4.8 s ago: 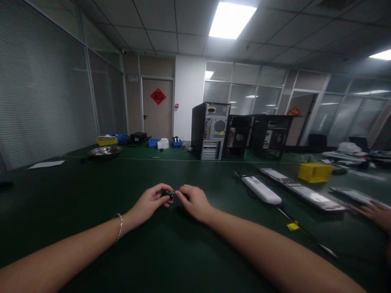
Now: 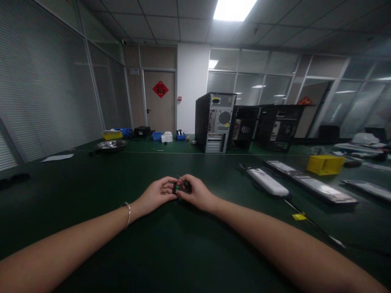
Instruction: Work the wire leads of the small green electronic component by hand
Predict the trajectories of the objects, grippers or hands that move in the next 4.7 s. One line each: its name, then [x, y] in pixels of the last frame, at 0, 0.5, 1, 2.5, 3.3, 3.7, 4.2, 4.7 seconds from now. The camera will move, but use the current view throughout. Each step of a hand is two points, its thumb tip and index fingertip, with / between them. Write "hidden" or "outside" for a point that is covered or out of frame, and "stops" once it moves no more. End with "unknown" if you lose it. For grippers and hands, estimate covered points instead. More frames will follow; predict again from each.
left hand: [177, 197]/[181, 183] [177, 197]/[179, 183] [177, 194]/[180, 184] [174, 182]/[178, 181] [176, 187]/[181, 179] [175, 188]/[179, 182] [176, 191]/[180, 185] [176, 192]/[180, 185]
right hand: [178, 195]/[179, 185] [179, 194]/[179, 185] [179, 194]/[178, 187] [180, 184]/[179, 187] [180, 184]/[180, 189] [180, 184]/[182, 190] [180, 187]/[182, 194] [180, 187]/[183, 195]

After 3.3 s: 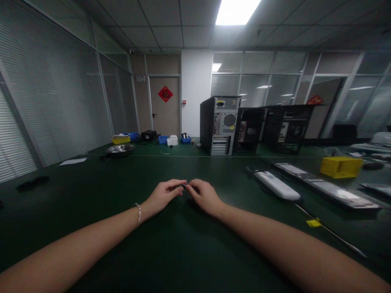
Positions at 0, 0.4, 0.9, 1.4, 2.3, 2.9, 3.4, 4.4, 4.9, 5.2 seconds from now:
small green and black electronic component: [182, 187] [179, 187] [179, 189] [180, 191] [180, 189] [183, 191] [178, 184] [182, 186] [180, 195] [181, 195]
left hand: [183, 189]/[188, 182] [183, 191]/[186, 185] [183, 194]/[187, 187] [183, 194]/[187, 188] [184, 194]/[188, 185] [184, 196]/[188, 184] [182, 188]/[182, 182] [182, 185]/[184, 182] [187, 196]/[188, 199] [187, 197]/[191, 197]

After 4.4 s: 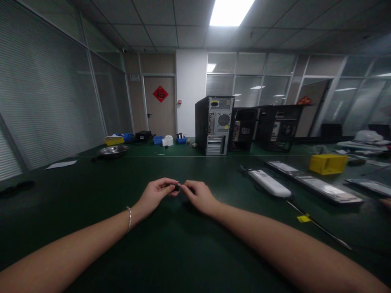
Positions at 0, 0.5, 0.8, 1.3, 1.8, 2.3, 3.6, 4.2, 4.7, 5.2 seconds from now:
small green and black electronic component: [176, 187] [174, 196] [175, 197] hidden hidden hidden hidden hidden hidden hidden
small green and black electronic component: hidden hidden hidden hidden [173, 199] [175, 197] [177, 190] stops
left hand: [176, 186]/[178, 183] [180, 197]/[182, 200] [181, 198]/[185, 198] [179, 191]/[180, 193] [182, 207]/[183, 198] [180, 204]/[183, 193] [177, 200]/[180, 184] [177, 200]/[179, 186] [178, 198]/[178, 184] [178, 196]/[179, 183]
right hand: [182, 188]/[183, 194] [184, 185]/[185, 193] [183, 187]/[184, 193] [186, 198]/[182, 191] [184, 201]/[181, 196] [184, 201]/[183, 191] [183, 188]/[182, 183] [180, 195]/[178, 187] stops

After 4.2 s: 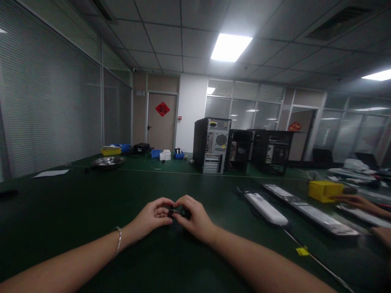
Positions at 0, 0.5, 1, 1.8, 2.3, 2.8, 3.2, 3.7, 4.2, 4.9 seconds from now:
small screwdriver with dark handle: [181, 212] [181, 212] [180, 213] [181, 213] [180, 215] [174, 223] [182, 212] [183, 209] [181, 213] [182, 212]
left hand: [172, 222]/[175, 206] [173, 221]/[175, 205] [173, 219]/[176, 204] [175, 219]/[176, 204] [175, 221]/[177, 207] [174, 216]/[177, 210] [174, 216]/[174, 210] [173, 214]/[177, 207] [173, 211]/[174, 206] [174, 216]/[174, 209]
right hand: [176, 217]/[174, 208] [177, 217]/[174, 208] [176, 217]/[174, 208] [177, 218]/[174, 201] [176, 220]/[173, 201] [173, 227]/[166, 203] [177, 215]/[178, 198] [178, 213]/[175, 207] [176, 218]/[176, 212] [176, 214]/[177, 215]

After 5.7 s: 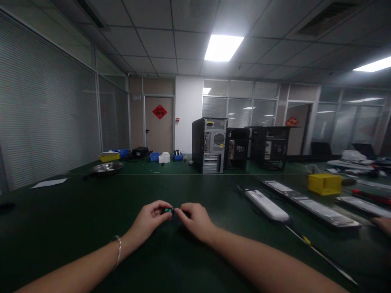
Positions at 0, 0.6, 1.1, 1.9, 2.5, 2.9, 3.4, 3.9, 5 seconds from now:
small green and black electronic component: [168, 211] [168, 211] [169, 212] [163, 205] [164, 203] [169, 208] [168, 210] [169, 212] [173, 232]
left hand: [172, 214]/[173, 208] [173, 216]/[173, 211] [174, 215]/[174, 211] [170, 207]/[169, 201] [164, 203]/[167, 196] [167, 206]/[173, 203] [172, 212]/[175, 208] [170, 214]/[176, 210] [178, 226]/[181, 235]

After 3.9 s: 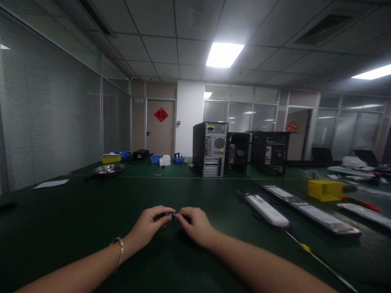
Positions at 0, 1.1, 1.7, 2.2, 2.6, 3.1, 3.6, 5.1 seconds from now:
small screwdriver with dark handle: [183, 216] [184, 213] [183, 223] [186, 216] [184, 217] [183, 218] [184, 217] [179, 224]
small green and black electronic component: [170, 215] [174, 235] hidden hidden hidden hidden hidden hidden
small green and black electronic component: hidden hidden [169, 234] [173, 220] [175, 219] [175, 221] [175, 218] [170, 221]
left hand: [171, 216]/[177, 213] [179, 229]/[182, 238] [178, 246]/[174, 233] [174, 228]/[176, 216] [175, 230]/[178, 216] [176, 232]/[181, 217] [176, 222]/[180, 212] [170, 229]/[174, 219]
right hand: [177, 216]/[177, 223] [179, 213]/[180, 219] [181, 246]/[176, 227] [179, 226]/[179, 216] [178, 226]/[177, 216] [174, 230]/[177, 217] [176, 226]/[175, 214] [178, 229]/[174, 216]

